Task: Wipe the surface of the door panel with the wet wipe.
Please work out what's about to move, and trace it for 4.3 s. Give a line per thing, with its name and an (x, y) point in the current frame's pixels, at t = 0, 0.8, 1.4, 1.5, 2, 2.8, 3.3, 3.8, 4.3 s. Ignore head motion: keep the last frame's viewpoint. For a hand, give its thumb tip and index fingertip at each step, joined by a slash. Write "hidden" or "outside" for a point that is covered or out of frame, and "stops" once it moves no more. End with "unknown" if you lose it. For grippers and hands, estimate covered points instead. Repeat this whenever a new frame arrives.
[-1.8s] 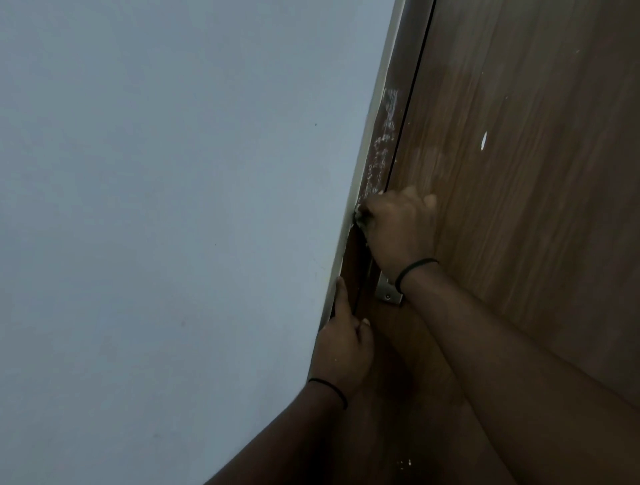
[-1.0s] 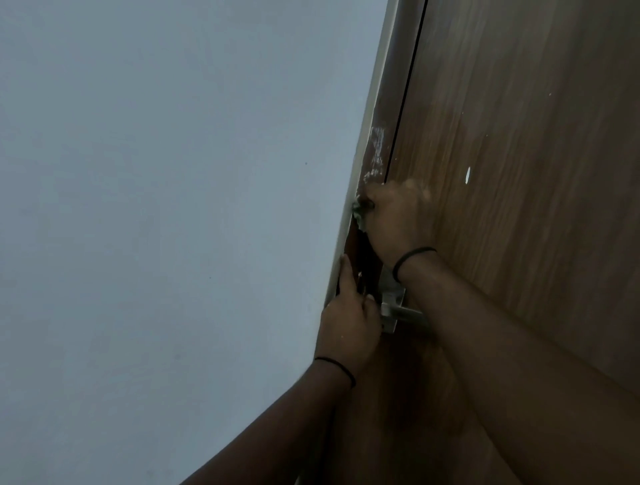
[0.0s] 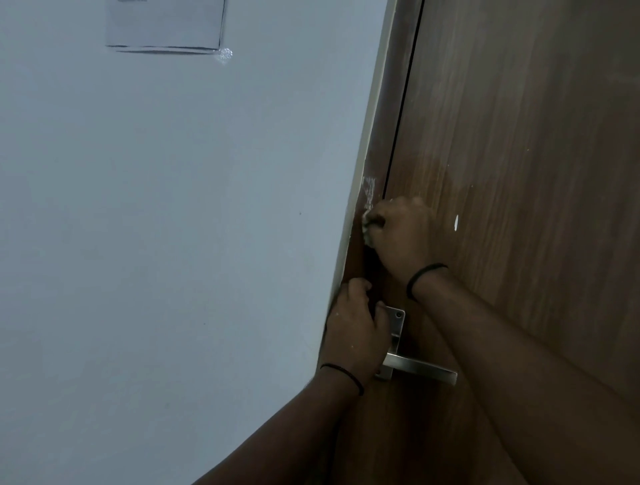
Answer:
crumpled green wet wipe: (369, 227) (371, 174) (363, 181) (365, 175) (449, 191) (468, 224) (511, 200) (480, 353) (443, 423)
left hand: (378, 302)/(373, 286) (380, 293)/(378, 278) (381, 298)/(380, 280) (386, 295)/(384, 279) (391, 302)/(389, 285) (412, 313)/(408, 305) (422, 310)/(417, 299) (413, 342)/(407, 327) (356, 375)/(357, 365)
right hand: (375, 220)/(367, 220) (388, 168)/(374, 173) (389, 201)/(370, 202) (393, 186)/(374, 189) (450, 198)/(445, 193) (477, 220)/(466, 224) (515, 200)/(507, 201) (479, 350)/(478, 350) (446, 416)/(451, 424)

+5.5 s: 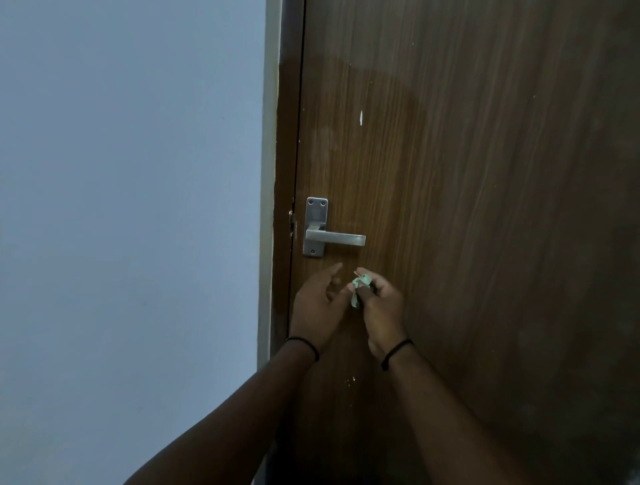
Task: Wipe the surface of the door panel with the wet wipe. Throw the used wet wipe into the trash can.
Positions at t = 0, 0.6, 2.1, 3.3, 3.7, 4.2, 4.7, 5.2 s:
crumpled green wet wipe: (360, 287) (337, 289) (358, 241) (325, 301) (395, 228) (483, 55) (623, 7) outside
left hand: (348, 286)/(341, 265) (332, 285)/(335, 275) (293, 253)/(298, 243) (319, 305)/(319, 291) (384, 237)/(385, 229) (467, 59)/(476, 67) (597, 16)/(609, 2) outside
right hand: (358, 285)/(357, 269) (345, 286)/(337, 277) (369, 249)/(359, 239) (328, 295)/(331, 289) (393, 230)/(398, 222) (490, 51)/(499, 30) (612, 7)/(616, 12) outside

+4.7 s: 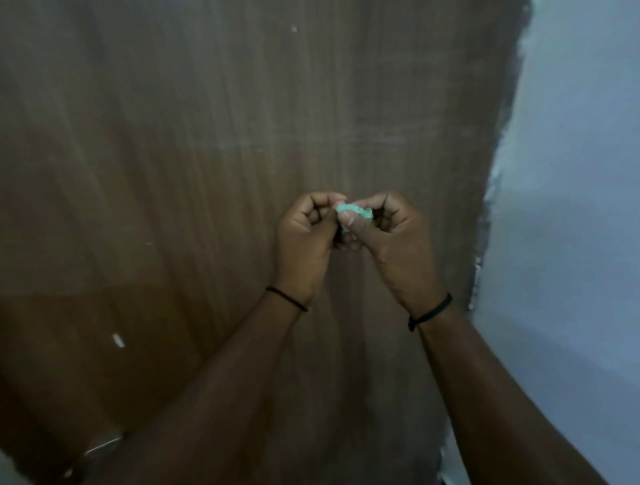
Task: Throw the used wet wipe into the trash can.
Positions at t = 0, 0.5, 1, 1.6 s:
crumpled green wet wipe: (354, 211) (570, 427) outside hidden
left hand: (337, 211)/(342, 207) (534, 395)/(540, 394) outside outside
right hand: (346, 216)/(350, 214) (558, 426)/(562, 421) outside outside

